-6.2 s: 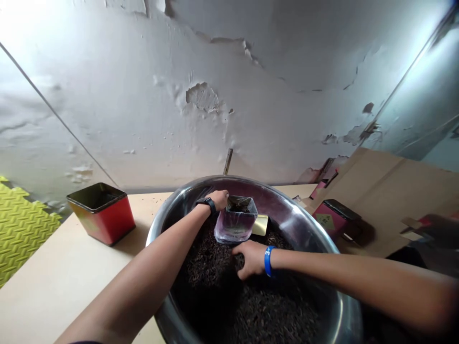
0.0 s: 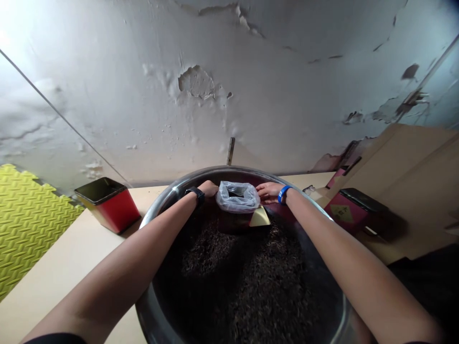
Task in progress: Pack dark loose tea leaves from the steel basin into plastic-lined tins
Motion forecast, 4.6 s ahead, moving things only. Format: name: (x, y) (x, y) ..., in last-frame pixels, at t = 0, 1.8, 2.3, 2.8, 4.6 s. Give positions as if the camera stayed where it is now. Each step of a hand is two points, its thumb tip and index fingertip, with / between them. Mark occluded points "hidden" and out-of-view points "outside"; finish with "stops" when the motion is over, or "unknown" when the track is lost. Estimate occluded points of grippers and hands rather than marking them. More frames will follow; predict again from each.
clear plastic liner bag: (238, 197) (237, 195) (238, 196) (239, 199) (233, 207)
right hand: (255, 197)/(254, 193) (250, 193)/(252, 195) (255, 203)/(259, 204) (258, 212)/(261, 211) (217, 211)/(217, 211)

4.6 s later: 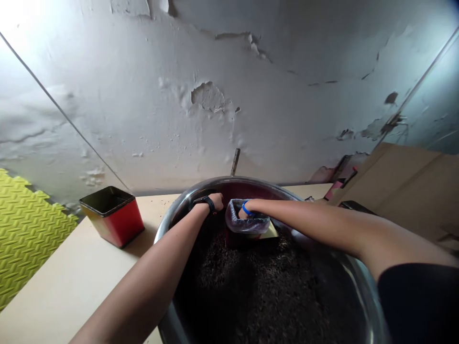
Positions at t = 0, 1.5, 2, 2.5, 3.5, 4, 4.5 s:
double handful of dark tea leaves: hidden hidden hidden hidden (246, 251) (253, 239) (260, 178)
right hand: (232, 223)/(231, 222) (288, 248)/(292, 245) (288, 244)/(286, 243) (268, 236)/(267, 235) (254, 240)/(246, 241) (260, 225)/(255, 223) (268, 170)/(264, 170)

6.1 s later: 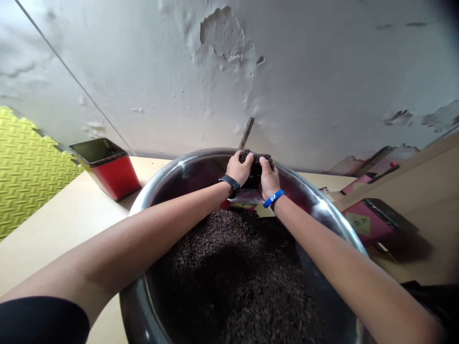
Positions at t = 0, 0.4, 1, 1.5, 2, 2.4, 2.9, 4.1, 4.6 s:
double handful of dark tea leaves: (255, 165) (256, 166) (256, 166) (256, 166) (256, 167) (256, 167) (256, 168) (254, 175) (249, 181)

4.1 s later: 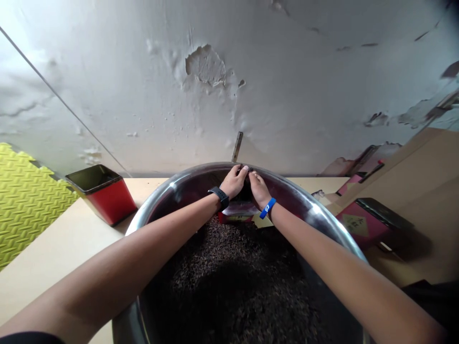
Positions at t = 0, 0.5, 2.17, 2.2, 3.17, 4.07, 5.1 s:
clear plastic liner bag: (240, 206) (240, 206) (240, 206) (240, 206) (240, 206) (229, 208) (232, 208)
small handful of dark tea leaves: hidden hidden (208, 281) (209, 282) (237, 190) (237, 192) (234, 192)
right hand: (248, 171)/(242, 170) (252, 169)/(246, 170) (211, 324)/(204, 286) (212, 323)/(204, 287) (230, 193)/(234, 188) (232, 193)/(237, 198) (239, 188)/(233, 187)

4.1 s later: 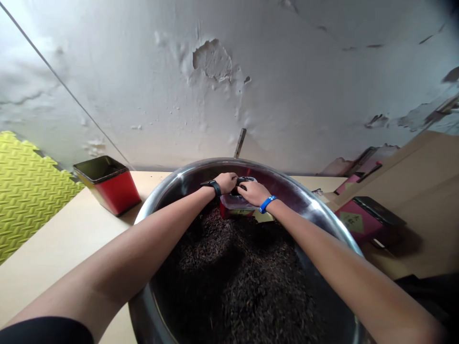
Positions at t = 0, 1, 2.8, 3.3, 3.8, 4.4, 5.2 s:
right hand: (236, 187)/(240, 192) (244, 182)/(238, 181) unknown

